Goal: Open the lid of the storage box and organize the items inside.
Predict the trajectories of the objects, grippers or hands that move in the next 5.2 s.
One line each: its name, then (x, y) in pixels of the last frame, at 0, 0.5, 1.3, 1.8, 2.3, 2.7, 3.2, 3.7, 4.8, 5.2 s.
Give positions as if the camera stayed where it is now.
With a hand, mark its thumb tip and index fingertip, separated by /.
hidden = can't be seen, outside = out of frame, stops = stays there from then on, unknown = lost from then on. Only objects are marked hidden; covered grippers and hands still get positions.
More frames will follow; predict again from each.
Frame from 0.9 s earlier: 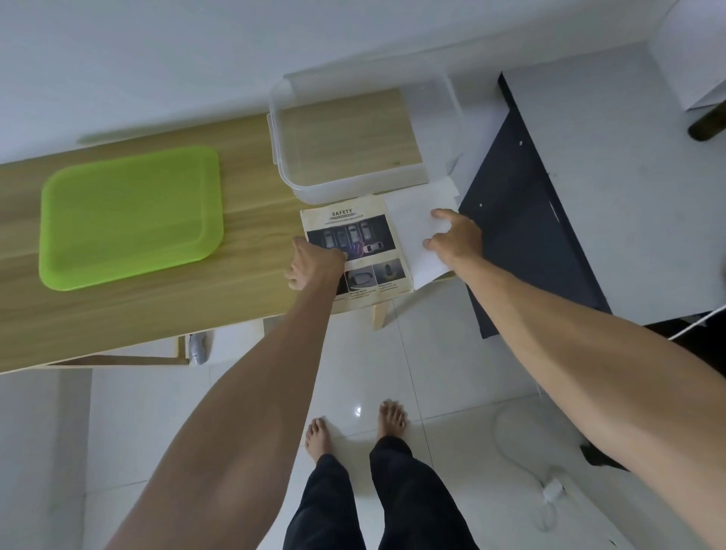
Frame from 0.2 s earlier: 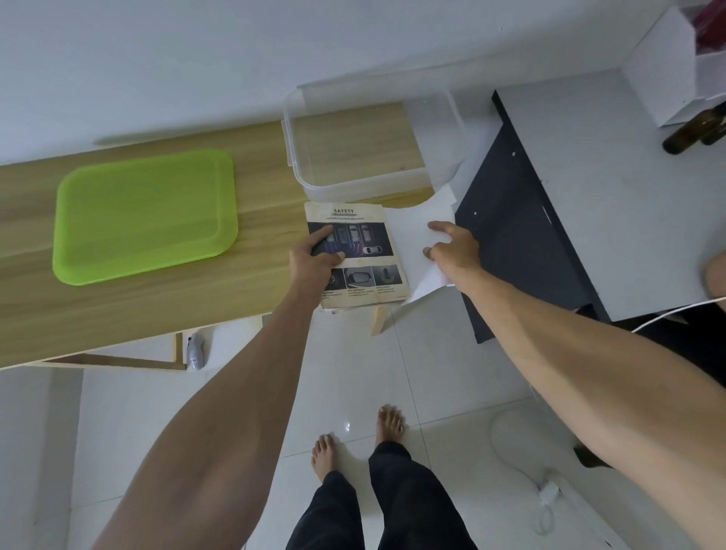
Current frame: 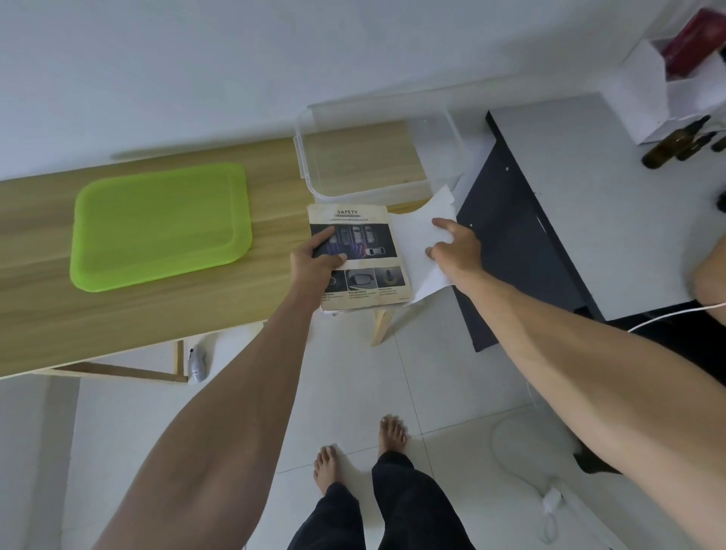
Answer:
stack of white paper and car brochures: (386, 251) (378, 171) (372, 161) (373, 159) (374, 162) (374, 162) (374, 162) (374, 162) hidden hidden
green plastic box lid: (162, 226) (162, 226) (162, 226) (162, 226) (162, 226) (162, 226) (160, 223) (140, 200) (376, 137) (378, 146)
left hand: (347, 259)/(334, 231) (327, 176)/(311, 141) (333, 163)/(325, 142) (346, 156)/(322, 138) (229, 129)/(205, 117) (110, 197)/(86, 187) (120, 236)/(86, 218) (87, 214)/(50, 199) (342, 141)/(303, 122) (346, 155)/(309, 135)
right hand: (431, 249)/(434, 221) (436, 176)/(456, 131) (402, 161)/(416, 137) (403, 154)/(419, 145) (314, 104)/(323, 87) (201, 181)/(221, 161) (206, 220)/(231, 195) (194, 187)/(214, 156) (431, 124)/(446, 104) (434, 140)/(446, 120)

